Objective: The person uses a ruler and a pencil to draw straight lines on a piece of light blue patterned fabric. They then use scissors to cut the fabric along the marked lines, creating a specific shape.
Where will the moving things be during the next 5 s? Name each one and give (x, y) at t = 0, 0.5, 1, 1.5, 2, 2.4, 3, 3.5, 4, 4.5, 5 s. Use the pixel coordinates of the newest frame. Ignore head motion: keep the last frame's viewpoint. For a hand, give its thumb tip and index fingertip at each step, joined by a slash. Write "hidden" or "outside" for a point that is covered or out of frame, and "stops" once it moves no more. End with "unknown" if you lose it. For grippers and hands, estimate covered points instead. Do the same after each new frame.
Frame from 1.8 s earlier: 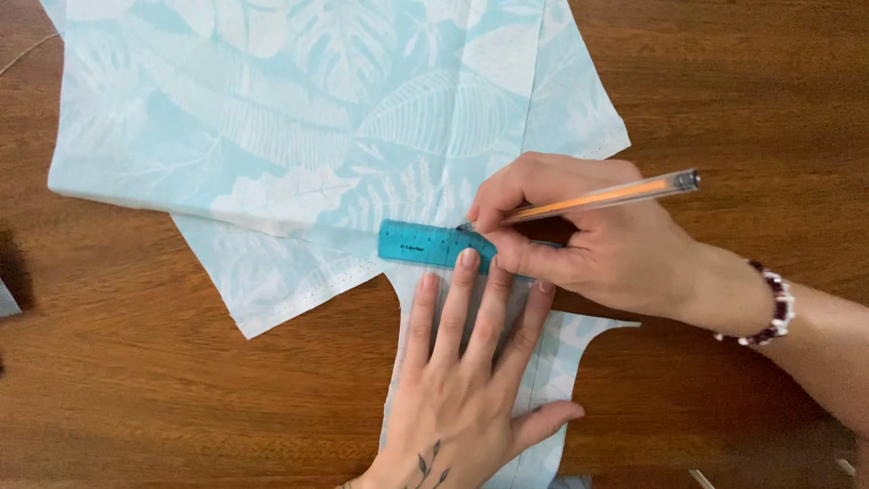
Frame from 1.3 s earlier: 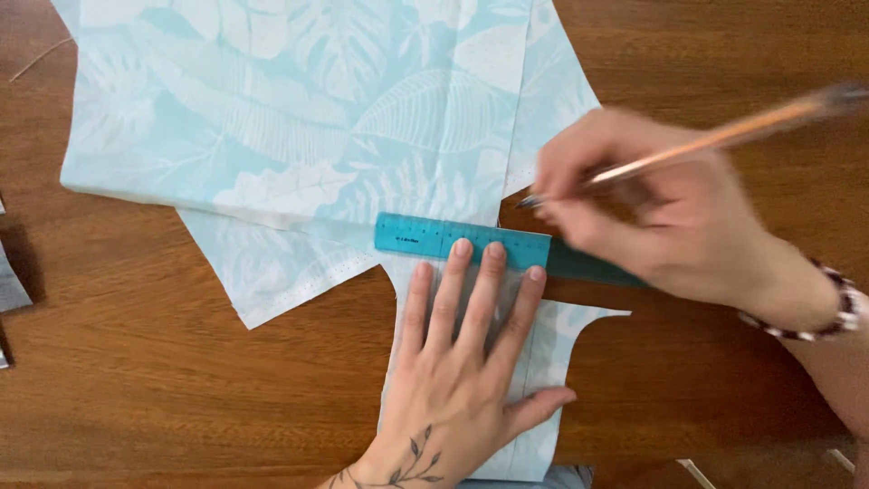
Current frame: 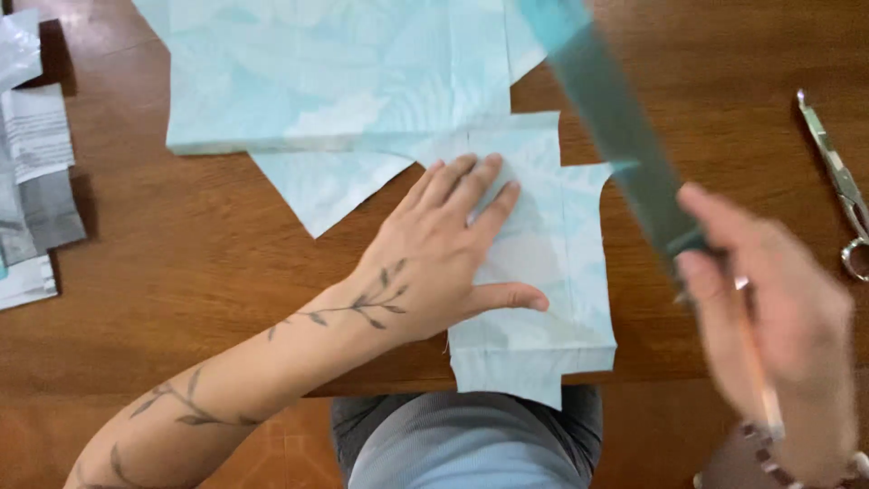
translucent blue ruler: (611, 122) (520, 294) (533, 298) (538, 285) (542, 279) (543, 266) (542, 267) (543, 266) (503, 278) (477, 286) (477, 281)
orange pen: (754, 353) (573, 418) (628, 324) (628, 320) (665, 341) (717, 411) (691, 423) (691, 430) (703, 411) stops
left hand: (542, 294)/(514, 173) (538, 301)/(527, 167) (538, 319)/(538, 157) (547, 312)/(540, 155) (548, 314)/(541, 153) (553, 313)/(544, 153) (554, 316)/(544, 155) (554, 315)/(546, 155) (510, 314)/(505, 161) (487, 337)/(479, 164) (489, 332)/(478, 163)
right hand: (694, 251)/(697, 193) (539, 360)/(543, 314) (579, 307)/(578, 269) (584, 295)/(582, 268) (642, 305)/(620, 272) (616, 384)/(647, 373) (580, 373)/(587, 382) (581, 373)/(582, 381) (594, 367)/(595, 375) stops

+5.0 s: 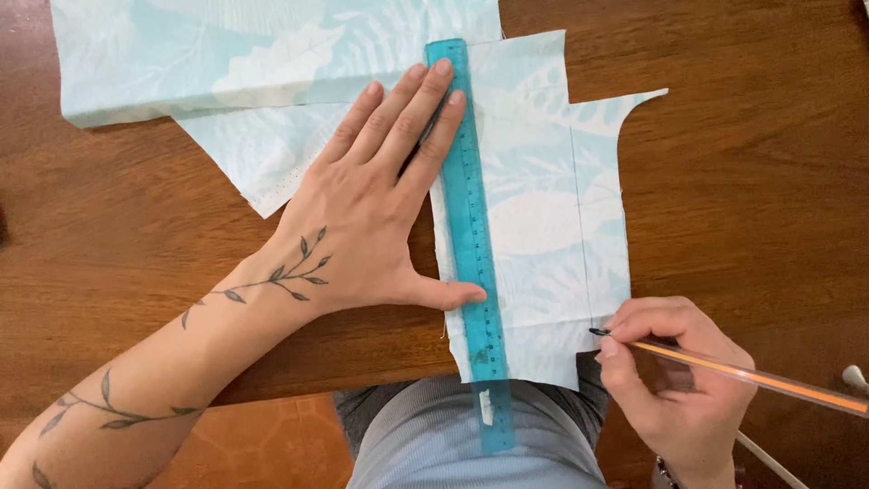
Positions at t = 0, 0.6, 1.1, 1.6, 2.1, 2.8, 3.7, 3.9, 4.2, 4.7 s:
translucent blue ruler: (472, 247) (472, 244) (470, 242) (472, 240) (487, 249) (597, 312) (553, 323) (545, 321) (534, 324) (543, 330)
orange pen: (740, 372) (688, 431) (630, 410) (633, 410) (615, 466) (786, 362) (748, 330) (741, 327) (740, 333) (742, 344)
small light blue fabric piece with marked lines: (532, 211) (531, 210) (527, 210) (529, 208) (525, 210) (535, 225) (528, 209) (530, 211) (521, 206) (541, 233)
left hand: (491, 306)/(462, 96) (493, 313)/(461, 96) (495, 315)/(461, 98) (494, 315)/(461, 97) (512, 288)/(460, 103) (488, 331)/(517, 327) (508, 305)/(587, 320) (510, 302)/(581, 314) (539, 367)/(542, 345) (515, 284)/(529, 202)
right hand: (608, 336)/(616, 341) (553, 373)/(559, 379) (519, 353)/(523, 364) (523, 357)/(528, 366) (552, 415)/(578, 371) (701, 294)/(670, 278) (683, 285)/(666, 277) (660, 321)/(666, 277) (647, 344)/(664, 301) (655, 340)/(663, 306)

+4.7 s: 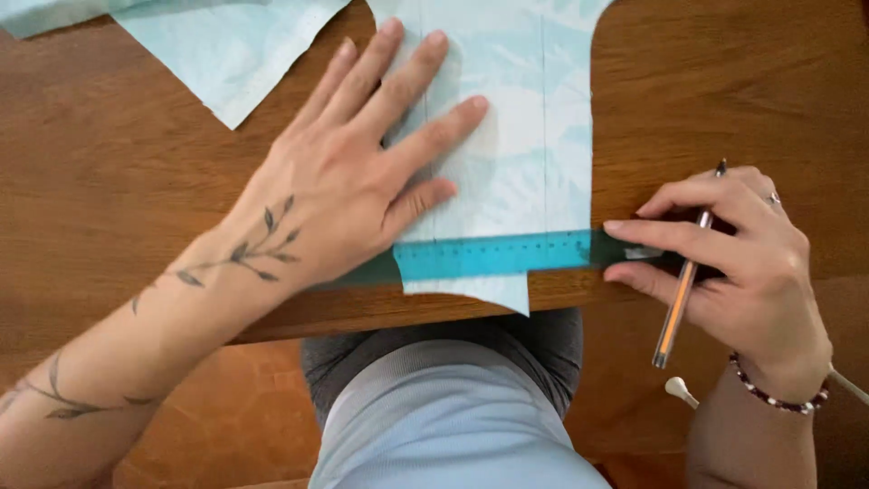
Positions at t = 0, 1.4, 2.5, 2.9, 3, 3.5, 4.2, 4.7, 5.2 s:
translucent blue ruler: (496, 255) (479, 249) (466, 250) (459, 253) (459, 253) (452, 251) (464, 259) (477, 270) (606, 236)
orange pen: (690, 268) (676, 263) (670, 204) (658, 203) (654, 204) (639, 233) (559, 231) (696, 209) (817, 316)
small light blue fabric piece with marked lines: (492, 136) (477, 121) (482, 123) (480, 126) (480, 127) (480, 123) (479, 127) (477, 125) (483, 114)
left hand: (459, 188)/(480, 100) (509, 348)/(495, 286) (490, 322)/(500, 282) (487, 326)/(499, 283) (488, 324)/(498, 282) (486, 327)/(497, 281) (474, 343)/(497, 288) (480, 339)/(503, 289) (505, 368)/(519, 270)
right hand: (606, 267)/(616, 230) (618, 261)/(622, 238) (596, 225)/(617, 218) (575, 235)/(587, 228) (573, 234)/(585, 230) (550, 236)/(557, 242) (468, 252)/(462, 241) (598, 230)/(603, 220) (649, 281)/(711, 319)

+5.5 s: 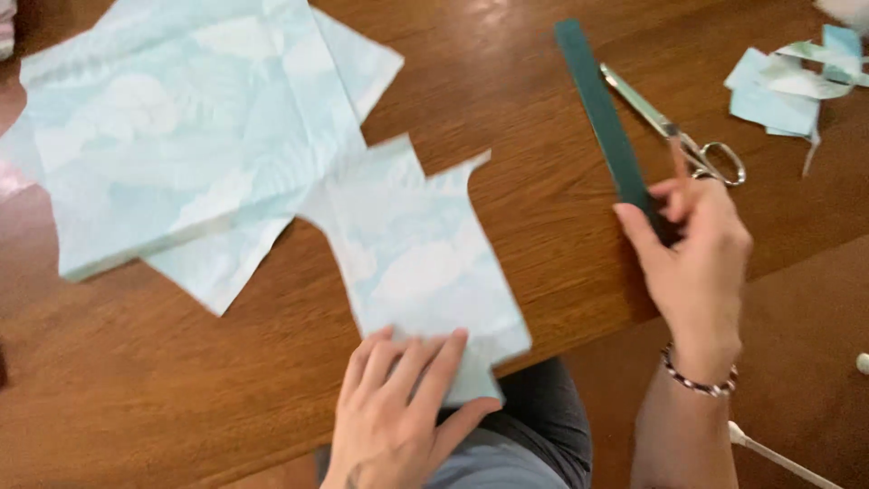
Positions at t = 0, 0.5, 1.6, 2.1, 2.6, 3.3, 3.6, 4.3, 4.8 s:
translucent blue ruler: (611, 136) (556, 50) stops
orange pen: (680, 170) outside outside outside hidden hidden hidden hidden hidden
metal scissors: (672, 132) (672, 132) outside (579, 41) (508, 148) (550, 180) (492, 189) (487, 191) (501, 202)
large light blue leaf-print fabric: (183, 129) (183, 129) (196, 112) (198, 100) (250, 105) (265, 115) (260, 119) (265, 121) (267, 123)
small light blue fabric piece with marked lines: (414, 258) (413, 235) (399, 243) (396, 248) (350, 269) (341, 238) stops
left hand: (500, 397)/(461, 332) (442, 267)/(417, 270) (270, 234)/(270, 191) (325, 166)/(320, 133) (328, 181)/(325, 147) (346, 189)/(336, 140) stops
right hand: (626, 208)/(673, 221) outside (678, 37)/(679, 10) (588, 124)/(622, 98) (578, 229)/(568, 151) (624, 215)/(597, 176) (534, 216)/(553, 177) (526, 216)/(549, 192) (543, 253)/(560, 186)

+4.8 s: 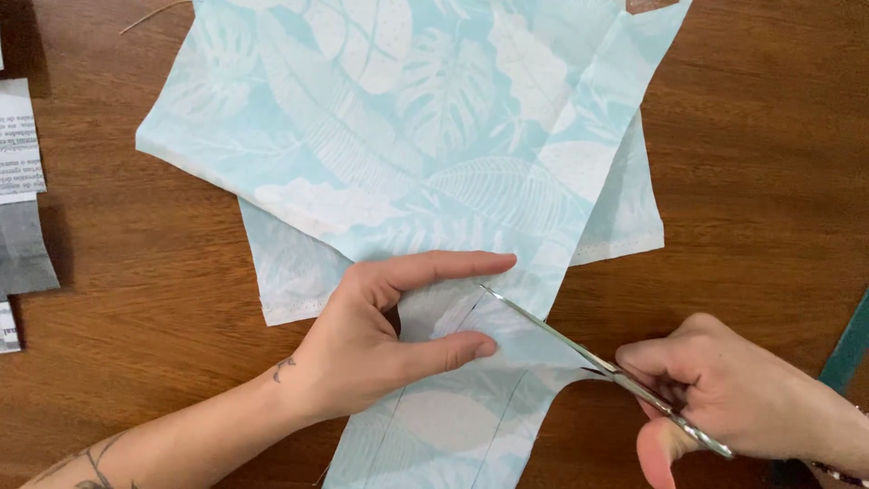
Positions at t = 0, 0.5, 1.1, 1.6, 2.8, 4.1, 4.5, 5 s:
metal scissors: (611, 372) (612, 369) (611, 366) (605, 363) (610, 333) (592, 325) (685, 258) outside
large light blue leaf-print fabric: (401, 115) (405, 122) (403, 124) (402, 127) (380, 115) (376, 130) (421, 126) (421, 126)
small light blue fabric piece with marked lines: (445, 410) (447, 408) (445, 407) (443, 407) (400, 408) (395, 436) (399, 441) (556, 238)
left hand: (491, 344)/(509, 266) (489, 344)/(507, 267) (489, 342)/(507, 269) (492, 344)/(506, 272) (444, 349)/(471, 251) (417, 389)/(477, 270) (395, 364)/(456, 243) (406, 217)/(411, 185)
right hand: (632, 471)/(686, 397) (625, 469)/(692, 396) (622, 457)/(689, 393) (615, 456)/(686, 387) (665, 453)/(715, 362) (653, 422)/(697, 305) (681, 337)/(733, 368) outside/(843, 391)

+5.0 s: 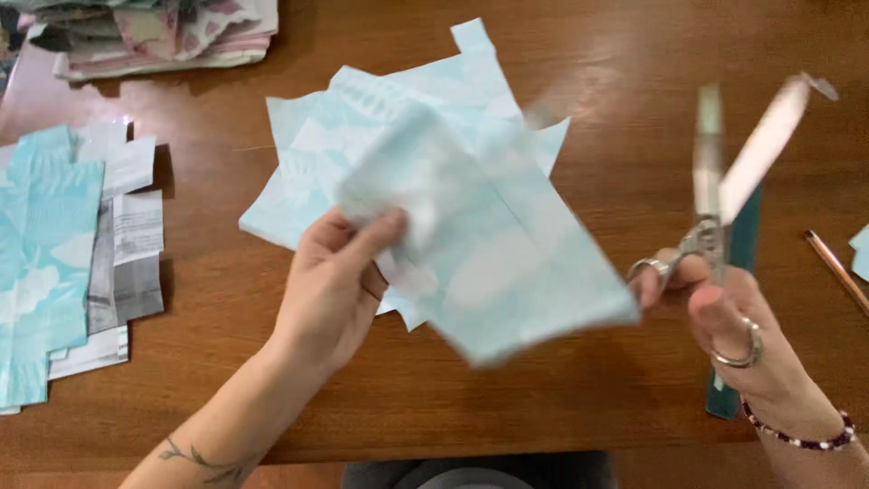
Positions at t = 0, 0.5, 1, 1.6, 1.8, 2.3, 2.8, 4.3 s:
metal scissors: (709, 234) (756, 344) (701, 360) (705, 334) (746, 358) (587, 439) (559, 424) (557, 424)
small light blue fabric piece with marked lines: (482, 238) (551, 288) (529, 315) (553, 324) (553, 308) (458, 276) (443, 299) (447, 300)
left hand: (399, 227)/(401, 213) (436, 338)/(493, 340) (428, 351)/(428, 311) (547, 420)/(575, 397) (552, 396)/(575, 371) (504, 367)/(465, 285) (494, 358)/(458, 284) (513, 368)/(459, 280)
right hand: (713, 302)/(655, 313) (753, 410)/(703, 420) (690, 416)/(641, 418) (707, 399)/(631, 380) (726, 429)/(650, 388) outside/(563, 474) outside/(562, 480) outside/(565, 479)

